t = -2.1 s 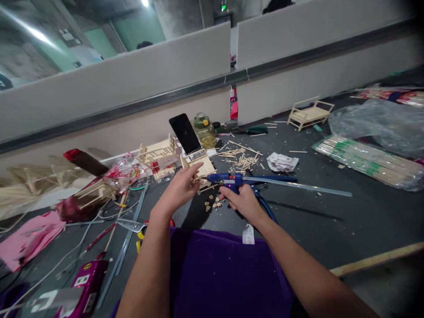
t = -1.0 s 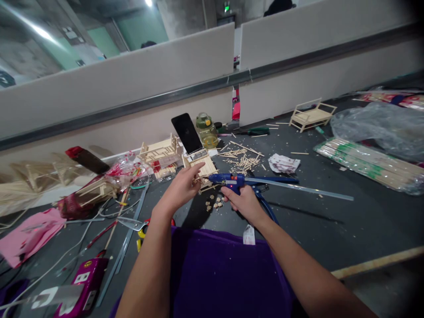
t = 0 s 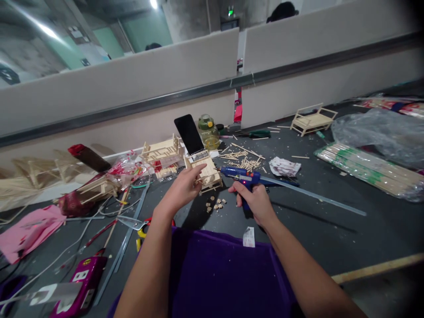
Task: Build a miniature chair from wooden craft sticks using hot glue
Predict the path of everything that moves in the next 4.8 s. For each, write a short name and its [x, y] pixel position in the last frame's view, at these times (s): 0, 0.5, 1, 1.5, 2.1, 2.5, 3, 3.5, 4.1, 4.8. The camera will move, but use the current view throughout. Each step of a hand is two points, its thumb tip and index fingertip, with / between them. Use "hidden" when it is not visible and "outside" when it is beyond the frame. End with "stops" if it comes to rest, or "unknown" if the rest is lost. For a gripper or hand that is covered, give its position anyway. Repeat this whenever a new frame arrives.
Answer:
blue hot glue gun: [248, 180] [288, 181] [296, 181] [292, 175] [298, 171] [295, 177] [297, 183] stops
right hand: [234, 182]/[232, 189] [276, 181]/[278, 186] [294, 182]/[293, 179] [285, 179]/[288, 186] [300, 176]/[300, 181] [296, 179]/[305, 184] [245, 189]/[245, 194] [210, 182]/[207, 182] stops

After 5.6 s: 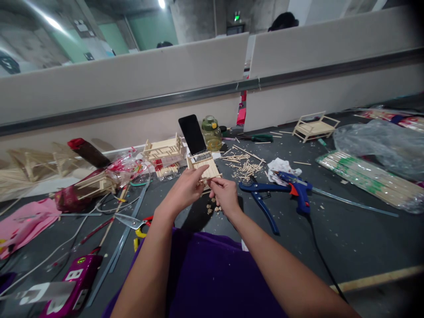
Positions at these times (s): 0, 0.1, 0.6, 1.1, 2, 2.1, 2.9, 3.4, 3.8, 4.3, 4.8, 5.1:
left hand: [202, 183]/[211, 167] [201, 183]/[210, 167] [201, 184]/[210, 167] [188, 186]/[194, 161] [201, 190]/[186, 165] [201, 190]/[186, 165] [204, 187]/[190, 167] [200, 188]/[189, 167] [197, 187]/[188, 168] [191, 184]/[186, 168] [211, 199]/[214, 196] [212, 198]/[216, 198]
right hand: [209, 181]/[205, 184] [210, 181]/[205, 184] [210, 181]/[205, 184] [209, 182]/[206, 184] [209, 181]/[206, 183] [209, 181]/[206, 183] [210, 181]/[206, 183] [211, 180]/[208, 182] [211, 188]/[211, 192] [219, 181]/[218, 191] [214, 184]/[215, 196] [213, 186]/[213, 197]

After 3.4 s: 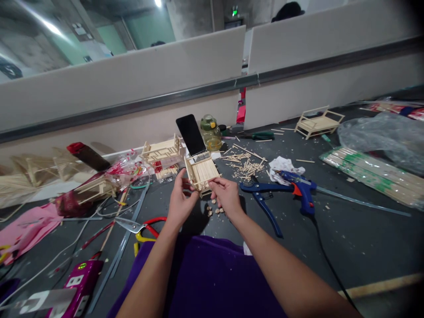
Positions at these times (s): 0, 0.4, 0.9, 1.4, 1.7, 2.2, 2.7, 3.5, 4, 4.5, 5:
left hand: [199, 191]/[188, 169] [196, 189]/[187, 169] [190, 186]/[184, 170] [210, 202]/[213, 199] [211, 201]/[215, 202] [139, 186]/[143, 192] [171, 180]/[160, 176] [169, 181]/[162, 176] [169, 181]/[162, 177] [168, 181]/[162, 177] [167, 180]/[166, 176]
right hand: [210, 182]/[207, 184] [211, 190]/[211, 194] [219, 183]/[218, 193] [214, 187]/[214, 199] [212, 188]/[213, 200] [220, 183]/[217, 187] [207, 193]/[208, 194] [208, 191]/[209, 194] [207, 191]/[210, 195] [206, 197]/[208, 201] [199, 206]/[202, 214]

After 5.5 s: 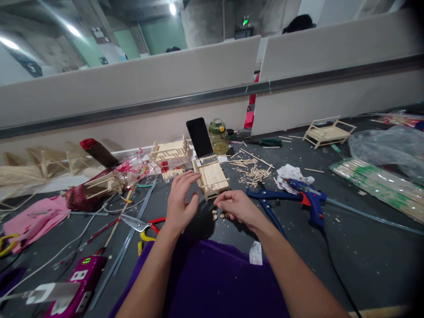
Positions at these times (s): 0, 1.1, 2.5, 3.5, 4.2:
left hand: [195, 192]/[204, 177] [206, 191]/[210, 179] [203, 192]/[211, 180] [209, 191]/[217, 168] [210, 189]/[217, 169]
right hand: [218, 204]/[215, 206] [218, 201]/[209, 192] [218, 205]/[210, 192] [218, 204]/[215, 204] [219, 204]/[216, 204]

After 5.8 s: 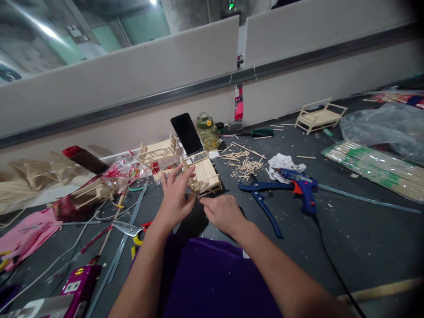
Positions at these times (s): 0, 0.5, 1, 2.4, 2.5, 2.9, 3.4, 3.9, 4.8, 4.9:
left hand: [188, 195]/[196, 168] [193, 190]/[202, 162] [194, 187]/[203, 165] [195, 188]/[204, 166] [193, 187]/[203, 165] [127, 165]/[138, 163] [87, 215]/[91, 207] [158, 191]/[171, 188] [175, 185]/[176, 177] [176, 185]/[176, 177]
right hand: [206, 206]/[203, 205] [206, 206]/[203, 207] [206, 206]/[204, 207] [206, 206]/[203, 208] [206, 201]/[200, 201] [227, 176]/[220, 175] [199, 189]/[187, 183] [222, 177]/[219, 166] [209, 173]/[206, 174] [209, 173]/[206, 174]

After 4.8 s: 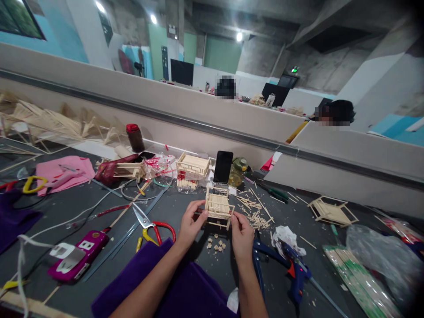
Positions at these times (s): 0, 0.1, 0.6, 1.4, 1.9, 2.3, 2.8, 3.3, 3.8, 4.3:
left hand: [207, 211]/[208, 203] [208, 211]/[208, 202] [209, 212]/[207, 202] [210, 200]/[212, 198] [211, 204]/[211, 198] [211, 205]/[211, 197] stops
right hand: [235, 216]/[230, 213] [235, 216]/[230, 213] [234, 216]/[231, 212] [232, 208]/[229, 203] [230, 210]/[228, 204] [223, 218]/[224, 217] [261, 241]/[256, 264] [229, 225]/[226, 224] [200, 296]/outside [245, 227]/[239, 223]

